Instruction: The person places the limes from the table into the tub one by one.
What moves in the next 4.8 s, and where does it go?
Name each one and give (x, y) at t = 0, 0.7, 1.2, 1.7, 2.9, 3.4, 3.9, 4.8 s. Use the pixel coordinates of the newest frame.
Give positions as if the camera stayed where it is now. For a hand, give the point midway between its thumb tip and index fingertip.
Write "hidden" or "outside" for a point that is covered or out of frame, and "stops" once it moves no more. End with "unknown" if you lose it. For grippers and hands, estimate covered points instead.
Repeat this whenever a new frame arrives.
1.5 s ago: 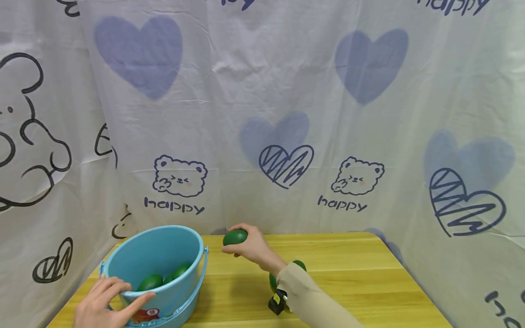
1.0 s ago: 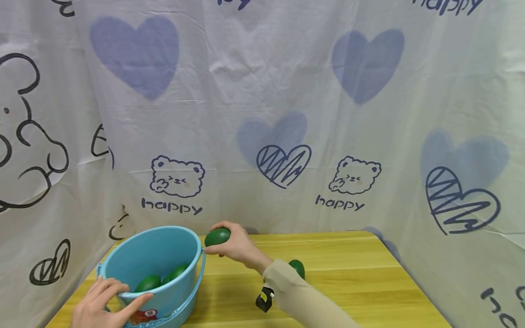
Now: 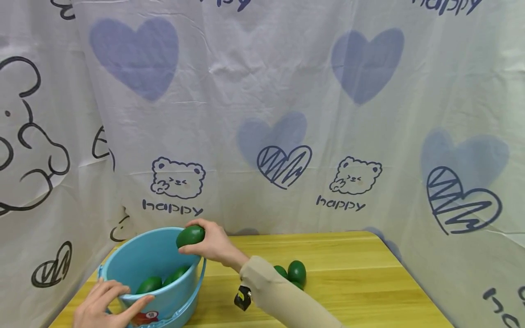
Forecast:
green lime: (190, 237) (182, 234) (182, 231) (145, 284) stops
right hand: (186, 235) (181, 234) (181, 231) (182, 228) (204, 238) (216, 247) (232, 246) (268, 248)

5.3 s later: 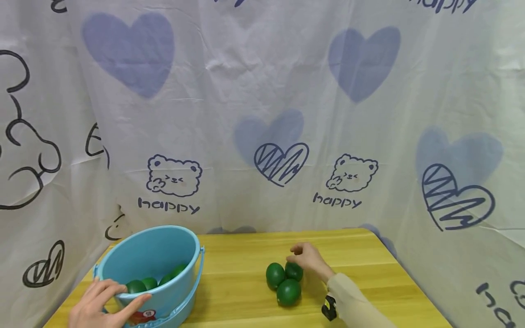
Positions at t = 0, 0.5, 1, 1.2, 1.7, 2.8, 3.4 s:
green lime: (294, 270) (294, 270) (294, 268) (293, 268) (299, 264) (292, 247) (273, 244)
right hand: (285, 250) (292, 255) (289, 260) (290, 260) (294, 255) (281, 239) (263, 238)

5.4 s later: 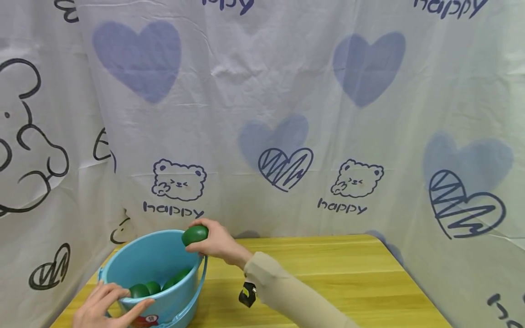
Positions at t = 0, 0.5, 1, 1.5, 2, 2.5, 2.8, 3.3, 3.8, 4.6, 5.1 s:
green lime: (195, 236) (188, 238) (185, 239) (165, 269) stops
left hand: (149, 294) (148, 293) (147, 292) (150, 293) (154, 294) (159, 303) (160, 302) (159, 298) (151, 294) stops
right hand: (190, 235) (184, 237) (182, 237) (184, 235) (196, 234) (211, 239) (214, 243) (224, 247) (238, 244) (270, 249) (285, 259)

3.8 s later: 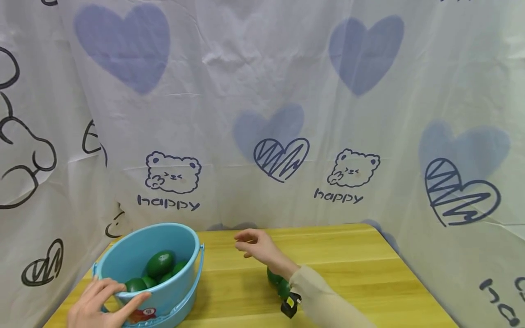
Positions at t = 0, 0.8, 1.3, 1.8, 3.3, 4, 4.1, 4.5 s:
green lime: (285, 290) (285, 290) (285, 290) (285, 290) (290, 290) (289, 265) (287, 264) (279, 260)
right hand: (235, 237) (267, 241) (282, 250) (288, 260) (288, 282) (281, 264) (279, 262) (270, 258)

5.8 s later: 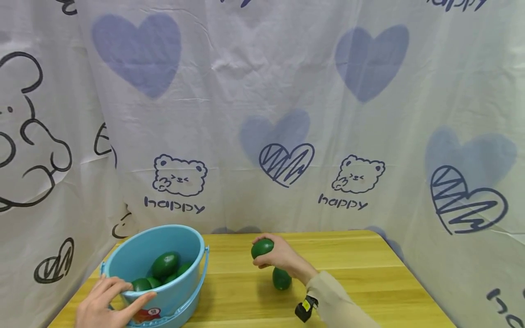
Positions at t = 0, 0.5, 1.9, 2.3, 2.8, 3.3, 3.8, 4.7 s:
green lime: (262, 249) (247, 247) (202, 233) (196, 237) (192, 236) (190, 236) (185, 269) (185, 269)
right hand: (251, 249) (237, 246) (195, 235) (193, 237) (187, 237) (187, 235) (193, 234) (213, 234)

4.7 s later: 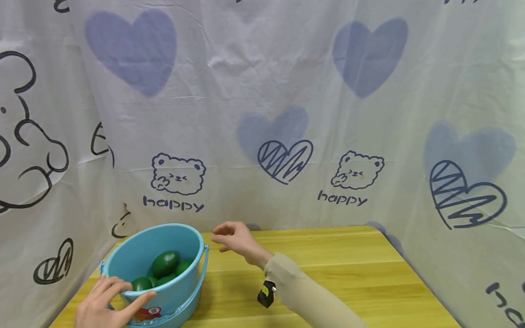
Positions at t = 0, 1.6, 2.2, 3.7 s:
green lime: (284, 269) (284, 269) (282, 274) (258, 255)
left hand: (150, 290) (156, 285) (160, 298) (155, 290)
right hand: (213, 232) (268, 246) (272, 261) (249, 248)

